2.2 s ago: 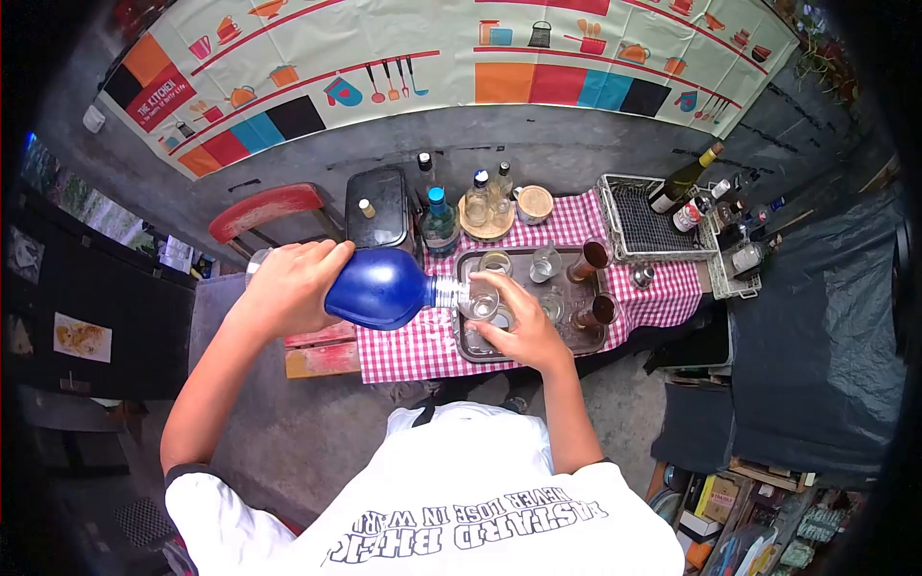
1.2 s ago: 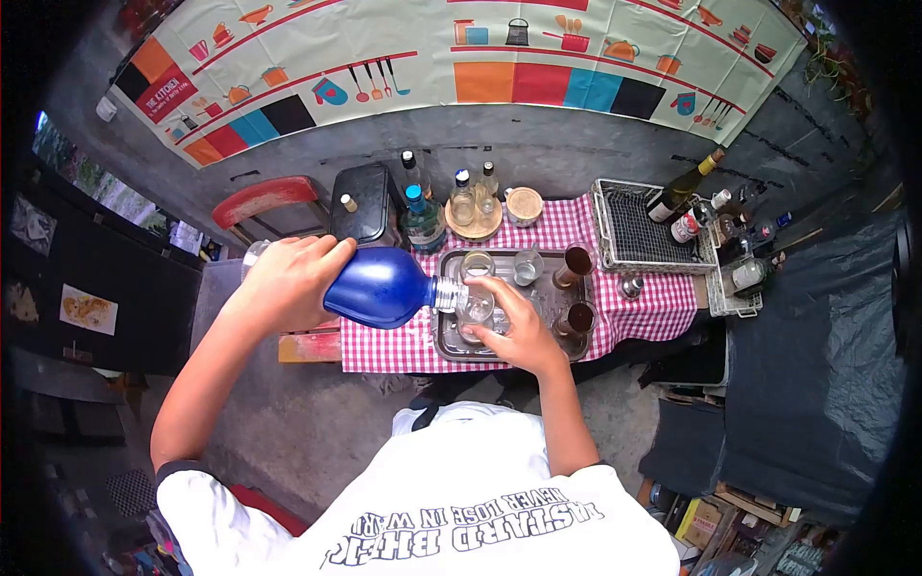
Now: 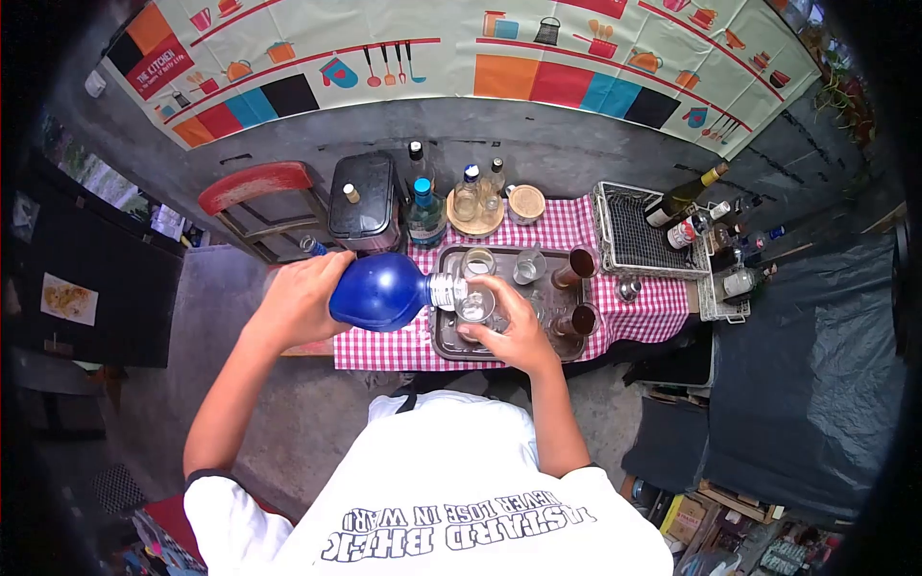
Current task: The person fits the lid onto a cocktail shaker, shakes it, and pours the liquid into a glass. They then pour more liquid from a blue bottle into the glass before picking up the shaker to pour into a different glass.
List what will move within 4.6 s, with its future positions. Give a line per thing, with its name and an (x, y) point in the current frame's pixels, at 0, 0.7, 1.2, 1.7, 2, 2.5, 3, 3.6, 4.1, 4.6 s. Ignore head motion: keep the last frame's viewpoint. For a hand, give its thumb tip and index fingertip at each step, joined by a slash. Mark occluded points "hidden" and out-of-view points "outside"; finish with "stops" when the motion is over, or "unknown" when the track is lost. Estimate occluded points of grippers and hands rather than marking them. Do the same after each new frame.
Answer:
blue glass bottle: (377, 291) (359, 312) (350, 313) (359, 317) (370, 318) (413, 320) (444, 333) (461, 342) (468, 335) (446, 324)
clear shot glass: (475, 302) (462, 299) (459, 296) (455, 288) (444, 296) (499, 329) (554, 346) (566, 350) (564, 348) (542, 340)
left hand: (353, 318)/(354, 262) (365, 339)/(346, 294) (352, 339)/(339, 295) (358, 344)/(346, 299) (368, 344)/(356, 296) (401, 348)/(394, 292) (420, 360)/(429, 300) (428, 367)/(446, 306) (432, 357)/(456, 297) (414, 342)/(431, 289)
right hand: (462, 331)/(469, 282) (452, 316)/(467, 279) (452, 307)/(467, 270) (447, 299)/(457, 262) (432, 314)/(446, 272) (487, 359)/(499, 304) (542, 377)/(554, 321) (555, 382)/(565, 327) (553, 374)/(562, 323) unknown

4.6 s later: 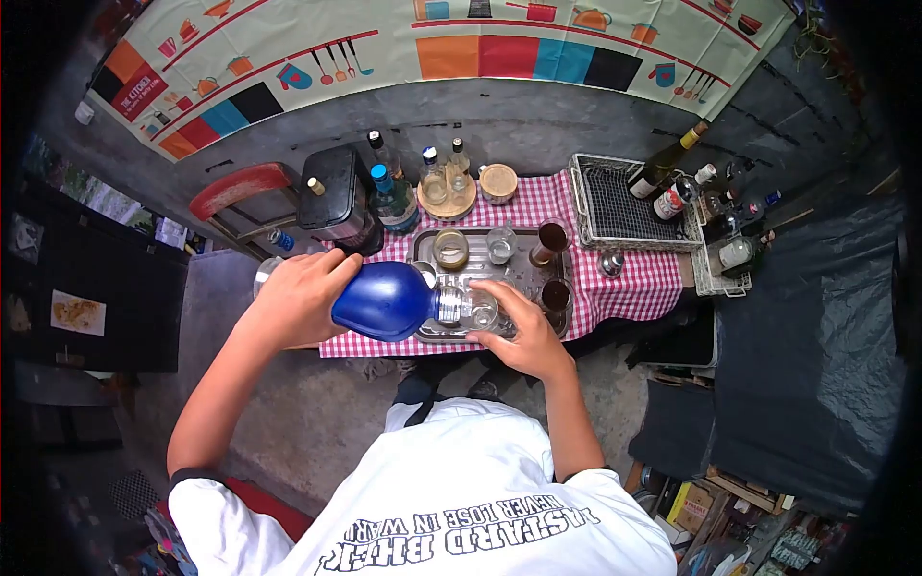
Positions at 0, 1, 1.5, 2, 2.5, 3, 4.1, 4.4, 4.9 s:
blue glass bottle: (377, 298) (337, 285) (328, 279) (321, 273) (317, 274) (310, 278) (346, 298) (350, 295) (341, 305)
clear shot glass: (480, 311) (438, 298) (428, 294) (419, 292) (410, 291) (401, 290) (433, 274) (429, 272) (384, 308)
left hand: (349, 317)/(358, 264) (307, 299)/(318, 249) (297, 293)/(310, 243) (288, 288)/(302, 240) (285, 290)/(298, 242) (286, 297)/(287, 248) (353, 318)/(337, 282) (356, 314)/(340, 280) (349, 320)/(332, 286)

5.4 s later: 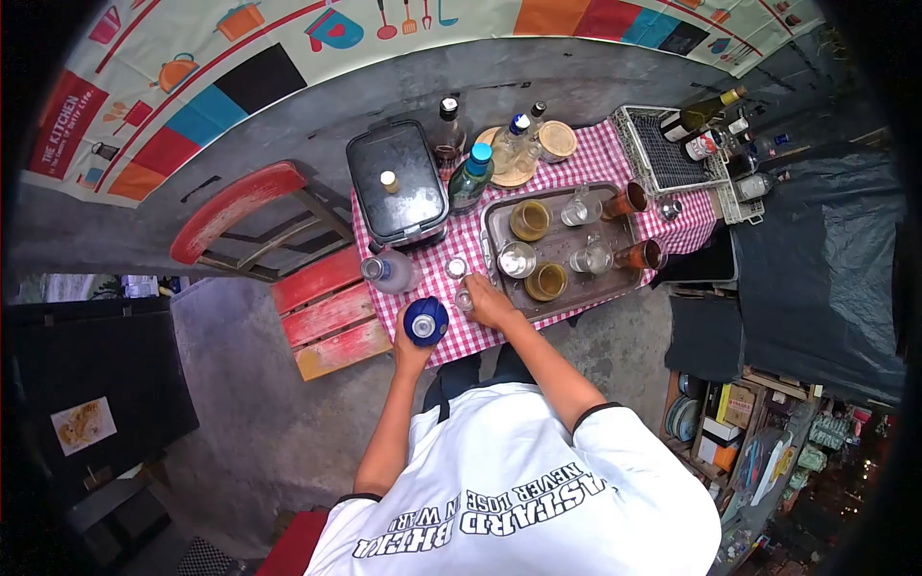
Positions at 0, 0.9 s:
blue glass bottle: (425, 321) (403, 324)
left hand: (443, 332)/(414, 304) (457, 362)/(452, 357)
right hand: (469, 311)/(464, 283) (689, 216)/(695, 206)

